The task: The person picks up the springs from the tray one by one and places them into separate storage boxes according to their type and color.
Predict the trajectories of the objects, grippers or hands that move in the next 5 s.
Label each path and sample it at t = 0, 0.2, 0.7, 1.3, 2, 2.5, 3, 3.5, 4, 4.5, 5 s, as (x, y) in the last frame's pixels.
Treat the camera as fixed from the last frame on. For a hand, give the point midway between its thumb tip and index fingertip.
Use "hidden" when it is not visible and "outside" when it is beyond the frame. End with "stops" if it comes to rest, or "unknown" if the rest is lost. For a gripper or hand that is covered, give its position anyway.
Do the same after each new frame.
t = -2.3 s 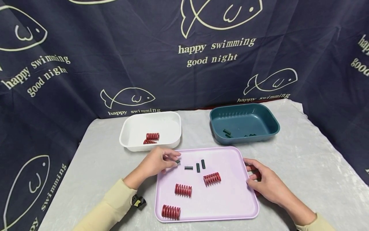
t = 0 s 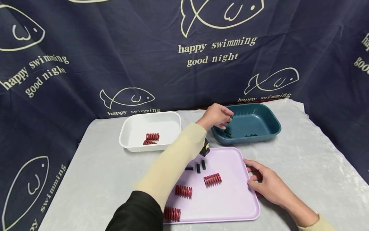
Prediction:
small green spring: (232, 117) (234, 118) (232, 121) (230, 125) stops
small green spring: (189, 169) (189, 169) (189, 169) (189, 169) (189, 169) (189, 169) (189, 169) (190, 170) (188, 166) (188, 161) (194, 150)
left hand: (237, 118) (239, 119) (241, 124) (243, 120) (219, 143) (204, 154) (195, 161) (195, 168) (193, 164) (192, 160) (199, 149)

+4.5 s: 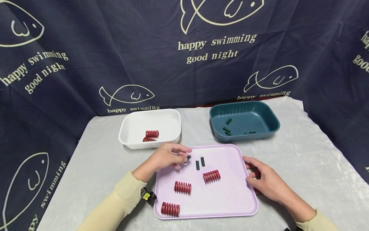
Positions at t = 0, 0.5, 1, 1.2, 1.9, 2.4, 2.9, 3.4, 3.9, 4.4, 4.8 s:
small green spring: (188, 158) (194, 147) (214, 126) (224, 120) (240, 118) hidden hidden hidden (232, 125) stops
left hand: (192, 157) (199, 147) (220, 126) (229, 120) (245, 120) (244, 123) (243, 122) (248, 120) (224, 143) (205, 159) (204, 165)

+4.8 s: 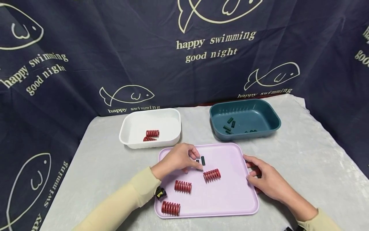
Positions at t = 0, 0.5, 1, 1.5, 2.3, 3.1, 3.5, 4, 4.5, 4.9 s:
small green spring: (198, 162) (194, 162) (192, 157) (198, 149) (217, 129) (232, 119) (239, 119) (241, 125) (242, 131) (242, 131)
left hand: (204, 164) (198, 166) (196, 161) (202, 151) (223, 130) (238, 119) (245, 120) (241, 124) (243, 122) (243, 121)

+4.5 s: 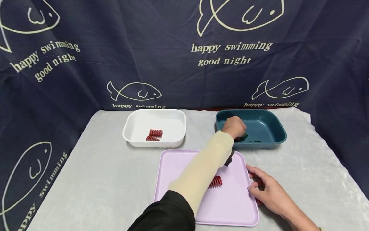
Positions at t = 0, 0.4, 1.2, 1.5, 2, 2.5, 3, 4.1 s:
small green spring: (205, 166) (205, 166) (205, 166) (205, 166) (205, 166) (206, 166) (206, 165) (211, 149)
left hand: (249, 130) (251, 129) (221, 147) (216, 153) (211, 161) (210, 167) (209, 167) (215, 148)

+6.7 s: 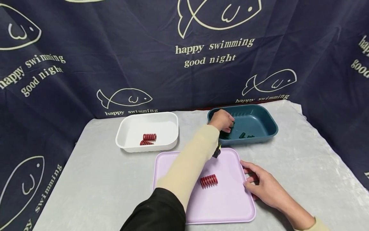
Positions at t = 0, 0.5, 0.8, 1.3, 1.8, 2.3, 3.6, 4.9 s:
small green spring: (234, 123) (239, 131) stops
large red spring: (209, 181) (209, 181) (209, 181) (209, 181) (209, 181) (209, 181) (208, 181) (181, 127)
left hand: (237, 123) (240, 124) (246, 126) (212, 153) (160, 168) (159, 172) stops
right hand: (246, 174) (245, 174) (245, 174) (245, 174) (245, 174) (245, 175) (210, 180) (182, 125)

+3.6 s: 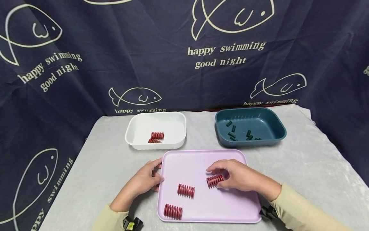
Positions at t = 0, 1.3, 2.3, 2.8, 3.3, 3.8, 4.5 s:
large red spring: (215, 181) (189, 127) (166, 122) (163, 127) (164, 131) stops
right hand: (217, 180) (191, 125) (167, 120) (164, 126) (166, 130) (165, 127) (172, 127)

